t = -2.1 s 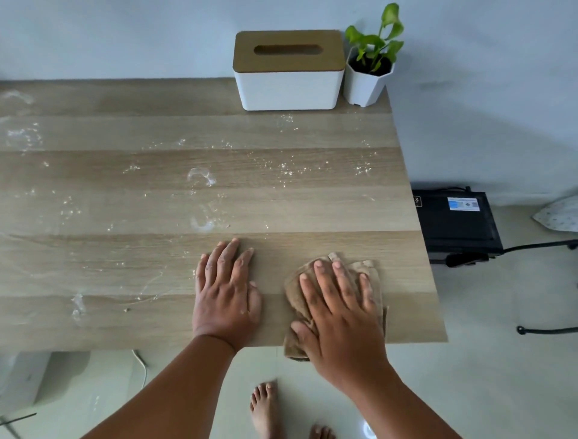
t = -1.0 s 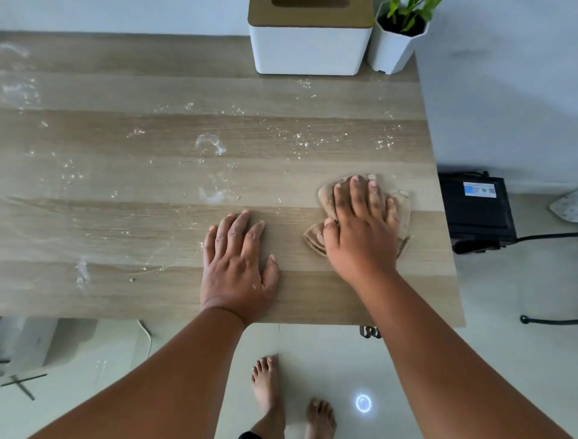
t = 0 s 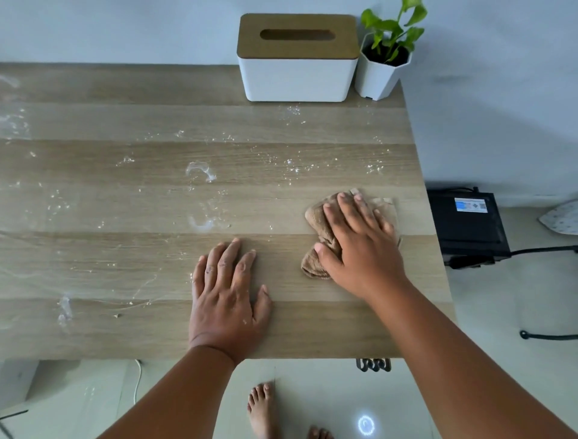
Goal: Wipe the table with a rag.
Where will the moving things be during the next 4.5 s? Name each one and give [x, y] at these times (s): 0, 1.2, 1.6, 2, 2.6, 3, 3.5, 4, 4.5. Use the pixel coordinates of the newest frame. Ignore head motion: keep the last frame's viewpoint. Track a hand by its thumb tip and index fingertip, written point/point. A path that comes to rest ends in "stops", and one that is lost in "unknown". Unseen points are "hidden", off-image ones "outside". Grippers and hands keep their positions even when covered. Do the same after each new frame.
tan cloth rag: [350, 232] [373, 211] [343, 171] [369, 210] [320, 147] [320, 185] [335, 146] [282, 156] [313, 157]
right hand: [321, 243]/[333, 204] [349, 215]/[369, 183] [316, 175]/[328, 145] [345, 223]/[358, 179] [293, 148]/[300, 122] [308, 198]/[295, 168] [312, 142]/[322, 123] [262, 165]/[262, 138] [290, 158]/[298, 136]

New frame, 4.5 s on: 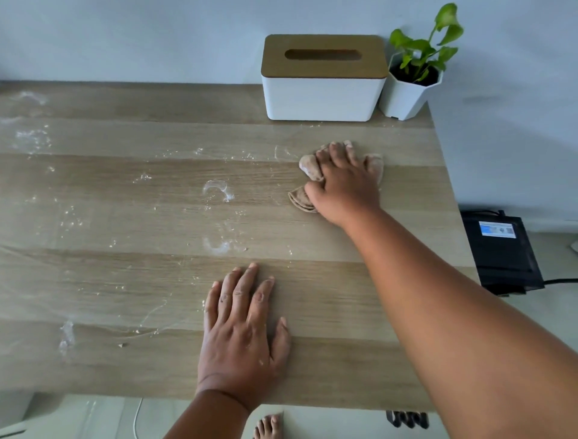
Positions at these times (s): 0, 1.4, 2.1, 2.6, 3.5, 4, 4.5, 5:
tan cloth rag: [336, 177] [369, 306] [355, 330] [377, 217] [373, 234] [331, 296] [334, 306] [333, 303]
left hand: [280, 322]/[268, 284] [275, 323]/[265, 281] [273, 324]/[265, 279] [272, 323]/[265, 280] [271, 322]/[265, 278] [271, 323]/[265, 280] [274, 323]/[267, 283] [376, 308]/[360, 264]
right hand: [313, 178]/[320, 155] [350, 328]/[356, 278] [333, 357]/[338, 299] [358, 220]/[369, 188] [353, 243]/[361, 209] [304, 314]/[314, 269] [401, 315]/[400, 279] [402, 316]/[401, 278]

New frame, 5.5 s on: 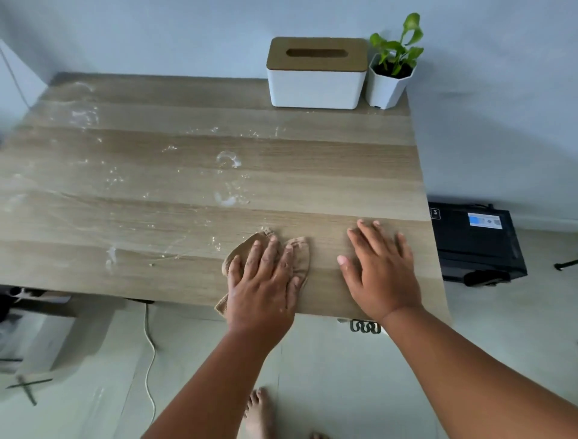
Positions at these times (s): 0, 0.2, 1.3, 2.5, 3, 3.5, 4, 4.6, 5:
tan cloth rag: [264, 270] [213, 269] [225, 204] [231, 228] [264, 219] [201, 174] [267, 162] [259, 143] [247, 184]
left hand: [292, 279]/[285, 249] [244, 270]/[230, 241] [248, 202]/[244, 175] [238, 242]/[260, 207] [278, 234]/[291, 203] [223, 174]/[202, 150] [282, 166]/[291, 148] [278, 139]/[275, 121] [258, 194]/[268, 170]
right hand: [345, 257]/[353, 235] [344, 256]/[354, 234] [305, 206]/[316, 184] [311, 211]/[317, 186] stops

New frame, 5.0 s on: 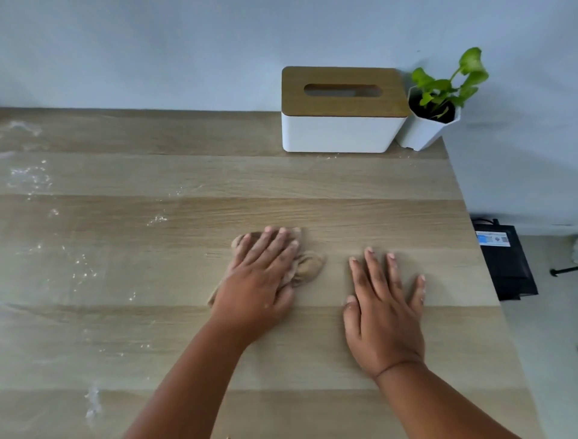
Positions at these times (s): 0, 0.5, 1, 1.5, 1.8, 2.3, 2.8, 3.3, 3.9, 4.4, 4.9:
tan cloth rag: [266, 262] [212, 185] [183, 233] [250, 200] [241, 307] [237, 214] [231, 310] [224, 217] [262, 319] [198, 413] [59, 429]
left hand: [287, 287]/[293, 246] [240, 183]/[228, 162] [202, 249]/[199, 209] [278, 202]/[269, 176] [261, 338]/[272, 284] [264, 215]/[249, 185] [249, 339]/[251, 284] [252, 216]/[230, 187] [293, 337]/[280, 289] outside/[221, 383] [90, 424]/[51, 393]
right hand: [353, 301]/[355, 263] [354, 298]/[356, 261] [353, 300]/[356, 263] [353, 300]/[356, 262] [352, 299]/[356, 262] [352, 298]/[356, 260] [351, 300]/[353, 264] [350, 301]/[354, 263] [345, 305]/[350, 266] [292, 337]/[288, 305] [223, 336]/[240, 290]

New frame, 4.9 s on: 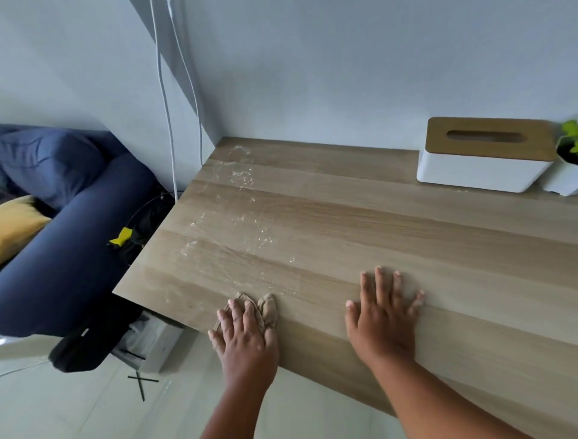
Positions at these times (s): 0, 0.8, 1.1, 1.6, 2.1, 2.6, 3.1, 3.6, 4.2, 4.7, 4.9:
tan cloth rag: [246, 322] [242, 304] [266, 265] [244, 274] [290, 277] [263, 231] [275, 313] [249, 220] [280, 325] [275, 201] [314, 216]
left hand: [263, 326]/[242, 301] [257, 323]/[254, 288] [284, 271]/[281, 243] [254, 291]/[259, 260] [303, 293]/[318, 265] [278, 236]/[275, 218] [286, 335]/[308, 309] [263, 218]/[256, 206] [290, 349]/[314, 333] [292, 203]/[289, 188] [326, 225]/[336, 210]

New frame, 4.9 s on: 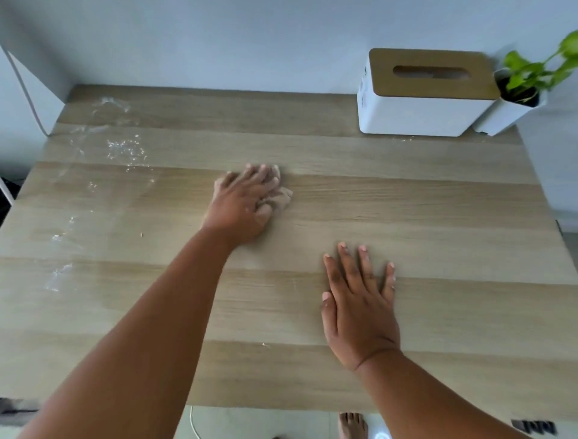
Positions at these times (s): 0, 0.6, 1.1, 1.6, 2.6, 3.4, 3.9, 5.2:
tan cloth rag: [250, 194] [198, 311] [237, 203] [209, 286] [234, 318] outside [29, 298] [90, 336]
left hand: [269, 205]/[275, 182] [215, 339]/[222, 285] [259, 211]/[261, 184] [223, 309]/[231, 262] [261, 338]/[266, 289] outside [58, 296]/[51, 258] [113, 361]/[129, 307]
right hand: [329, 295]/[331, 258] [331, 294]/[330, 257] [330, 294]/[331, 256] [326, 296]/[331, 259] [317, 302]/[329, 263] [195, 274]/[210, 242] [192, 270]/[212, 234] [194, 269]/[212, 233]

